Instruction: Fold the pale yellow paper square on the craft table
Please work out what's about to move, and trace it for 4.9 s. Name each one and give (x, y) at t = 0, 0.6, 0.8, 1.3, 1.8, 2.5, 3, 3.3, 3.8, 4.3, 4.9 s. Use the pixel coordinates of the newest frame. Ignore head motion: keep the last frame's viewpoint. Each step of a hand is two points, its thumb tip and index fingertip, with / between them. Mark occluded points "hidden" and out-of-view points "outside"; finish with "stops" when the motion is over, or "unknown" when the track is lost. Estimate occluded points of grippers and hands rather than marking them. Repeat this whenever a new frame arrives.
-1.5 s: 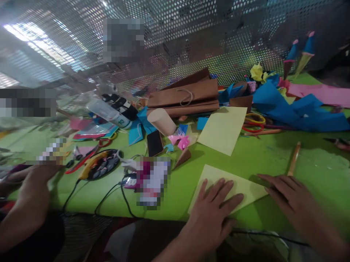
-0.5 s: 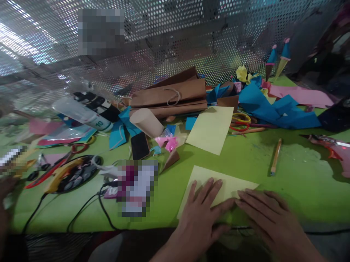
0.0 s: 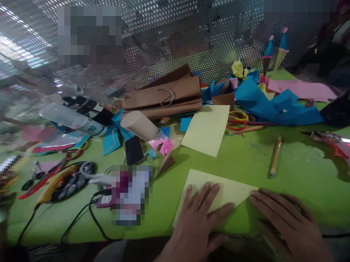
folded pale yellow paper: (211, 194) (215, 192) (214, 197) (211, 196) (210, 193) (203, 189) (219, 186) (219, 198) (220, 203) (225, 202) (221, 210)
left hand: (227, 236)/(234, 204) (225, 244)/(228, 205) (214, 248)/(214, 207) outside/(221, 222) (224, 260)/(220, 218) (199, 243)/(203, 213) (182, 236)/(182, 208) (212, 259)/(206, 216) (211, 236)/(216, 214) (216, 234)/(221, 208) (205, 247)/(208, 210)

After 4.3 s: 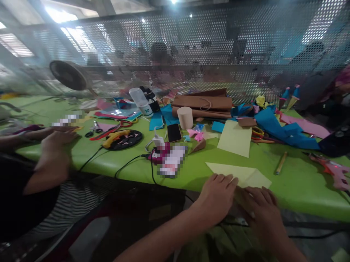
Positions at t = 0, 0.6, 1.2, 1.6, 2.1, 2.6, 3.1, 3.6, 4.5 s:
folded pale yellow paper: (241, 178) (235, 187) (234, 187) (232, 173) (232, 172) (233, 172) stops
left hand: (234, 193)/(238, 179) (219, 207)/(227, 181) (220, 197)/(227, 184) (221, 181)/(220, 184) (220, 178)/(217, 180) (227, 188)/(234, 180) (236, 203)/(233, 187) (220, 198)/(224, 182) (232, 182)/(236, 171)
right hand: (244, 203)/(239, 191) (256, 206)/(249, 186) (265, 204)/(250, 188) (255, 184)/(253, 184) (254, 180)/(255, 175) (253, 179)/(254, 167) (245, 201)/(236, 183) (257, 206)/(251, 187) (266, 197)/(259, 181)

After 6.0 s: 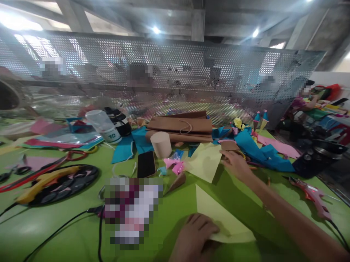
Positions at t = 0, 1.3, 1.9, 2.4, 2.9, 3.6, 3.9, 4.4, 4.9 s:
folded pale yellow paper: (220, 220) hidden (216, 214) (220, 220) (221, 216) stops
blue utility knife: hidden hidden (260, 151) (283, 200) (278, 237) (276, 236) (276, 239) stops
blue paper strip: hidden hidden hidden (288, 178) (300, 203) stops
right hand: (223, 159)/(221, 152) (257, 154)/(257, 151) (261, 154)/(263, 149) (290, 210)/(283, 194) (292, 245)/(274, 227) (291, 246)/(272, 227) (291, 250)/(273, 229) (296, 257)/(277, 233) (293, 255)/(275, 230)

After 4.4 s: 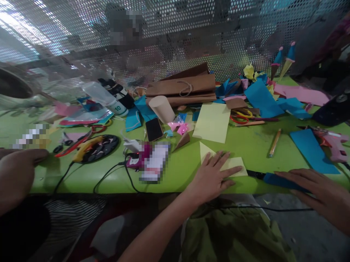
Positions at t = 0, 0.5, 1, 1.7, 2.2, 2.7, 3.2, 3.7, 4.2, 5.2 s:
folded pale yellow paper: (220, 162) (221, 162) (221, 162) (221, 163) (221, 163) (221, 163) (215, 166) (214, 165) stops
blue utility knife: (276, 180) (275, 179) (272, 175) (272, 178) (274, 179) (273, 180) (271, 181) (268, 183) (269, 181) (267, 185)
left hand: (235, 183)/(241, 167) (236, 184)/(241, 165) (236, 184)/(240, 164) (233, 180)/(241, 165) (234, 180)/(241, 166) (233, 180)/(235, 159) (225, 181)/(235, 178) (227, 186)/(231, 180) (227, 170)/(234, 158) (236, 185)/(242, 167)
right hand: (292, 190)/(277, 174) (290, 188)/(275, 172) (286, 182)/(272, 169) (288, 187)/(274, 171) (291, 190)/(276, 173) (289, 191)/(275, 174) (288, 192)/(274, 174) (287, 194)/(272, 176) (285, 191)/(272, 174) (284, 197)/(269, 178)

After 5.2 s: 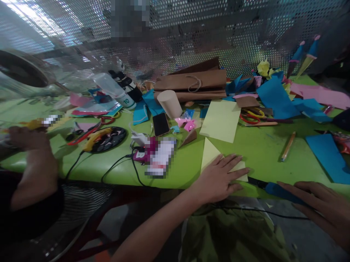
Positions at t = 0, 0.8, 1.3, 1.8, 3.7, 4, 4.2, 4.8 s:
folded pale yellow paper: (220, 163) (221, 164) (225, 166) (226, 168) (231, 166) stops
blue utility knife: (277, 190) (273, 192) (268, 190) (269, 194) hidden (296, 199) stops
left hand: (244, 187)/(250, 169) (246, 189)/(251, 169) (231, 175)/(241, 167) (235, 178)/(243, 167) (231, 171)/(235, 155) stops
right hand: (295, 204)/(280, 183) (291, 207)/(275, 186) (288, 204)/(274, 185) (285, 205)/(270, 188) unknown

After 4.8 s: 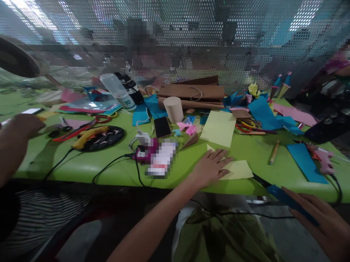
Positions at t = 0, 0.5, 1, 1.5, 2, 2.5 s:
folded pale yellow paper: (229, 167) (230, 167) (230, 167) (230, 167) (230, 168) (221, 164)
blue utility knife: (282, 196) (248, 195) (243, 195) (235, 198) (259, 153) (253, 149)
left hand: (229, 171)/(233, 158) (230, 171)/(232, 158) (226, 169)/(232, 158) (226, 171)/(232, 160) (227, 174)/(230, 156) (222, 165)/(220, 158)
right hand: (295, 213)/(286, 190) (260, 209)/(251, 189) (253, 208)/(245, 188) (247, 209)/(238, 192) (265, 161)/(261, 149) (270, 158)/(268, 149)

